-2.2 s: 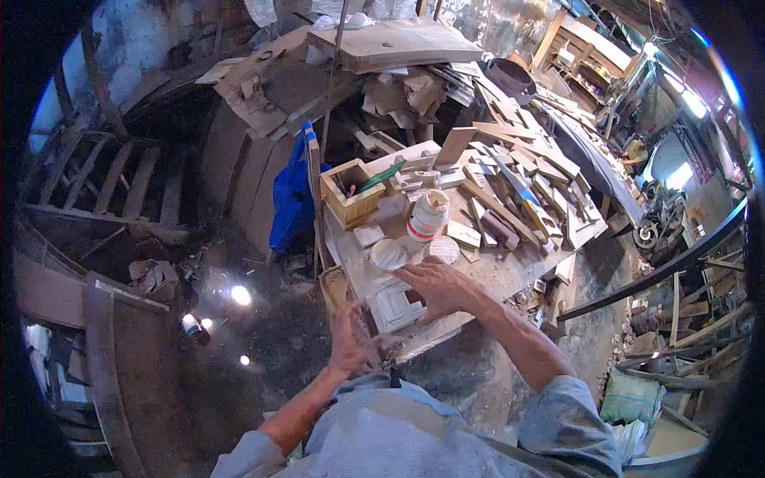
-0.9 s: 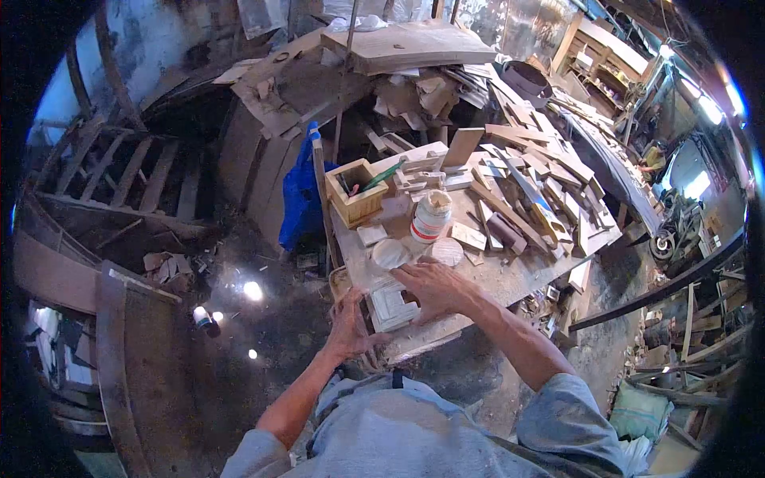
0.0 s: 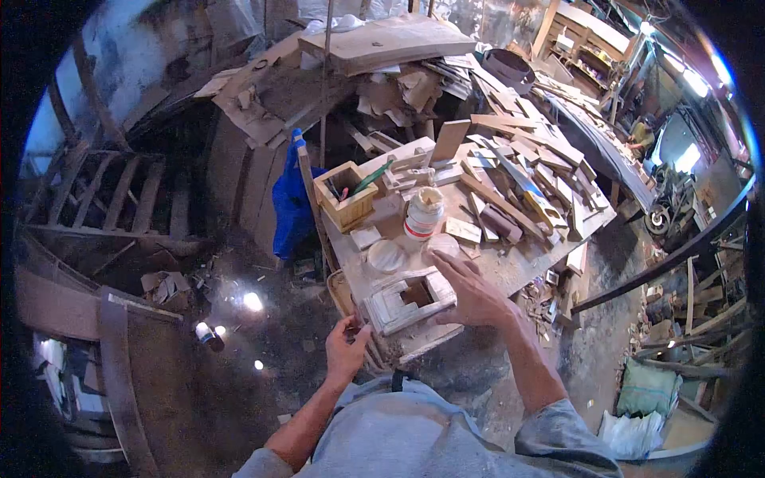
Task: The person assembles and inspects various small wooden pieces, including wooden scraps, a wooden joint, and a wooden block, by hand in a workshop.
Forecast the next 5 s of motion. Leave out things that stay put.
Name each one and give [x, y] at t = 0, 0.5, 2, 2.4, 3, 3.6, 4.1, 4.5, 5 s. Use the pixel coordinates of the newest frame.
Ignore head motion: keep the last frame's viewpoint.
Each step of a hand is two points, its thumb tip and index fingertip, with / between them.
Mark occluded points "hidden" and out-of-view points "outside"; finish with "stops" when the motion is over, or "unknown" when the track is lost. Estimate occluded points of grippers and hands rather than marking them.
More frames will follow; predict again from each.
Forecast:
left hand: [371, 329]/[359, 319] [370, 326]/[365, 308] [369, 326]/[365, 307] [369, 327]/[366, 309] [340, 324]/[337, 316] [337, 311]/[335, 307] [337, 318]/[342, 324] [472, 381]/[463, 369] [427, 375]/[421, 358]
right hand: [433, 324]/[431, 254] [434, 317]/[410, 268] [436, 321]/[408, 270] [432, 320]/[407, 267] [482, 316]/[489, 303] [440, 404]/[443, 412] [499, 331]/[501, 341] [515, 312]/[520, 315] [481, 292]/[483, 287]

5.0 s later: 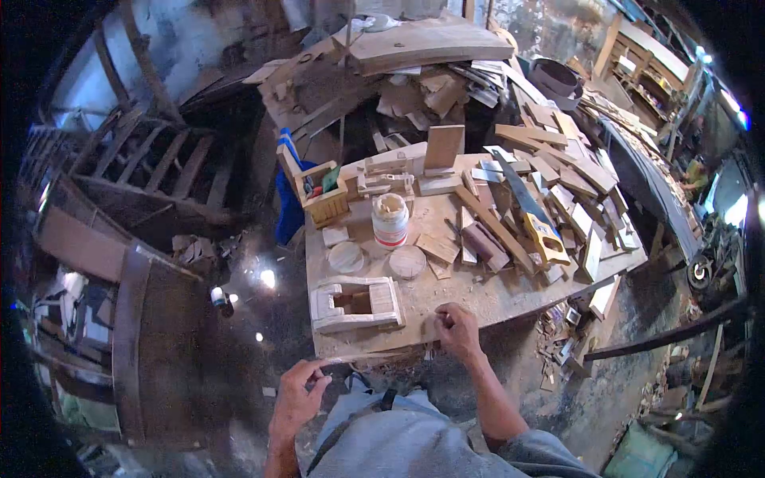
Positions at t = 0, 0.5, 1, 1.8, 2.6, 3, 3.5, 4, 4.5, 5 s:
hollow wooden box assembly: [355, 304] [355, 304] [373, 303] [370, 304] stops
small flat wooden block: hidden hidden [442, 313] [412, 303] stops
left hand: [329, 380]/[327, 363] [323, 323]/[322, 302] [377, 331]/[378, 273] [368, 332]/[373, 277] [366, 333]/[375, 278] [366, 333]/[376, 278] [368, 337]/[376, 279] [359, 336]/[367, 274] stops
right hand: [434, 317]/[439, 313] [439, 311]/[445, 305] [437, 322]/[437, 303] [414, 327]/[405, 282] [433, 327]/[423, 278] [423, 330]/[415, 280] stops

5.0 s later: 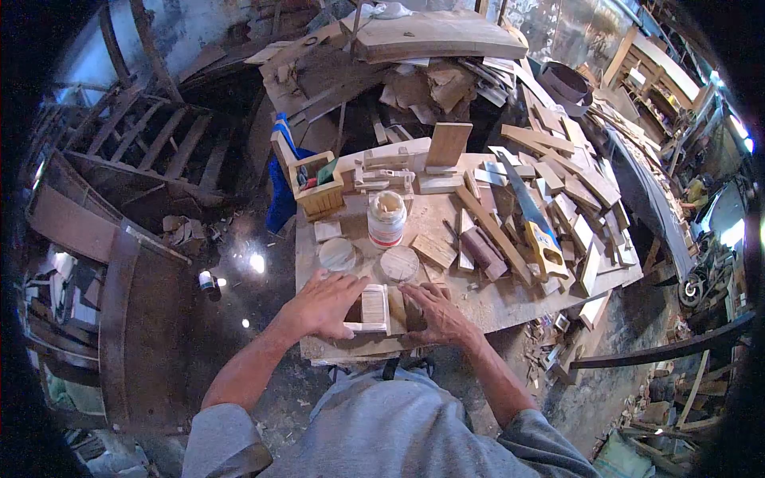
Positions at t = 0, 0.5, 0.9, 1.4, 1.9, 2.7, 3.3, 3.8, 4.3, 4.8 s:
hollow wooden box assembly: [356, 308] [355, 309] [338, 308] [338, 309] [338, 309] [339, 308] [337, 308] [342, 312] [345, 310] [360, 309]
small flat wooden block: [404, 308] [403, 308] [403, 312] [403, 312] [405, 315] [405, 314] [405, 312] [414, 316] [429, 314] [433, 309]
left hand: [348, 338]/[364, 278] [351, 340]/[363, 274] [370, 341]/[393, 276] [369, 336]/[393, 274] [373, 333]/[405, 276] [376, 330]/[410, 274] [370, 336]/[404, 276] [364, 335]/[394, 274] [365, 338]/[391, 275] [355, 342]/[373, 270]
right hand: [410, 340]/[404, 286] [411, 342]/[404, 285] [407, 344]/[405, 286] [408, 340]/[403, 284] [408, 341]/[408, 286] [408, 339]/[407, 287] [407, 341]/[407, 286] [431, 343]/[427, 290] [437, 335]/[458, 304] [421, 336]/[456, 313]

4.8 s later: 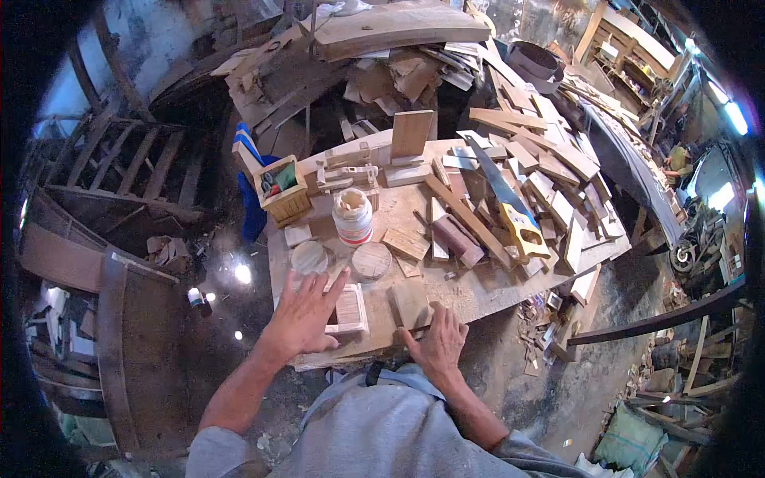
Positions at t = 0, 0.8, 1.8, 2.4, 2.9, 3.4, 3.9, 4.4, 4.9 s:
hollow wooden box assembly: [335, 311] [318, 312] [309, 314] [313, 313] [314, 313] [317, 313] [316, 314] [318, 313] [322, 310]
small flat wooden block: [410, 304] [400, 306] [335, 312] [335, 313] [336, 314] [338, 312] [338, 312] [340, 310] [403, 306]
left hand: [332, 345]/[340, 270] [263, 347]/[246, 278] [288, 352]/[268, 284] [290, 348]/[265, 283] [289, 347]/[267, 283] [288, 348]/[270, 284] [288, 350]/[265, 290] [284, 346]/[265, 308] [240, 311]/[233, 298]
right hand: [400, 332]/[433, 305] [397, 323]/[411, 286] [339, 343]/[319, 279] [340, 339]/[318, 276] [339, 339]/[319, 276] [342, 337]/[322, 276] [340, 339]/[324, 275] [341, 339]/[324, 275] [416, 306]/[433, 281]

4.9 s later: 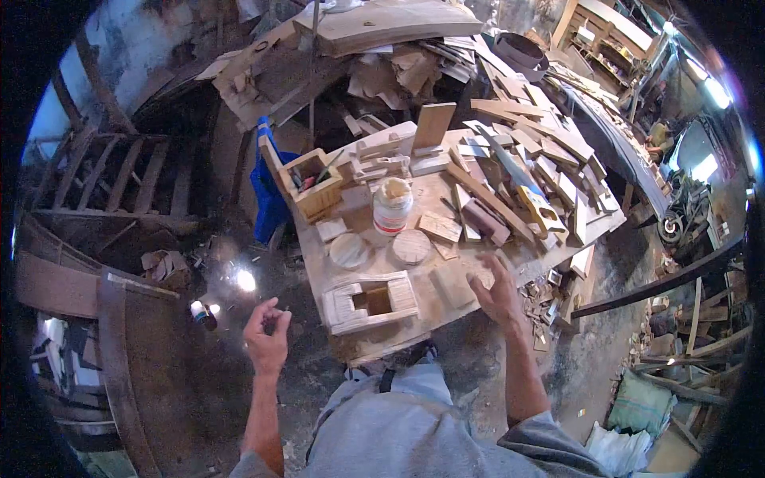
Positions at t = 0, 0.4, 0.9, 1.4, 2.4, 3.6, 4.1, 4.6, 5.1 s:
small flat wooden block: [454, 284] [456, 284] [442, 294] [431, 300] [429, 308] [404, 292] [402, 295] hidden hidden
left hand: [285, 314]/[275, 300] [366, 340]/[346, 280] [377, 333]/[383, 269] [373, 330]/[380, 268] [374, 329]/[380, 264] [362, 331]/[356, 262] [360, 337]/[352, 270] [268, 329]/[271, 330] [383, 373]/[384, 375]
right hand: [468, 283]/[478, 258] [453, 307]/[463, 286] [444, 326]/[444, 299] [433, 327]/[432, 302] [426, 333]/[426, 308] [414, 321]/[396, 260] [409, 320]/[390, 261] [454, 290]/[461, 260] [490, 306]/[492, 311]

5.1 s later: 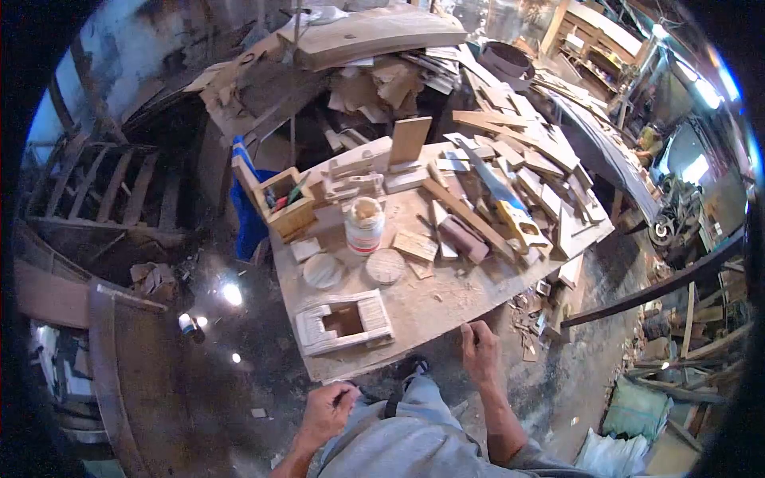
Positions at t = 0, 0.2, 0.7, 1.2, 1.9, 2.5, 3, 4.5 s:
round wooden disc: [385, 266] [385, 266] [385, 266] [385, 266] [413, 269] [432, 258] [459, 276] [411, 292]
round wooden disc: [323, 270] [323, 270] [323, 270] [323, 270] [324, 268] [298, 262] [446, 283] [412, 303]
left hand: [354, 394]/[356, 395] [406, 369]/[397, 372] [461, 255]/[447, 242] [466, 292]/[454, 279] [332, 285]/[313, 265] [308, 269]/[288, 231] [470, 290]/[434, 259] [450, 357]/[442, 352]
right hand: [465, 326]/[467, 331] [494, 322]/[492, 328] [508, 289]/[502, 285] [438, 260]/[431, 245] [416, 290]/[423, 270] [438, 277]/[439, 238] [475, 304]/[456, 263] [429, 314]/[406, 264]

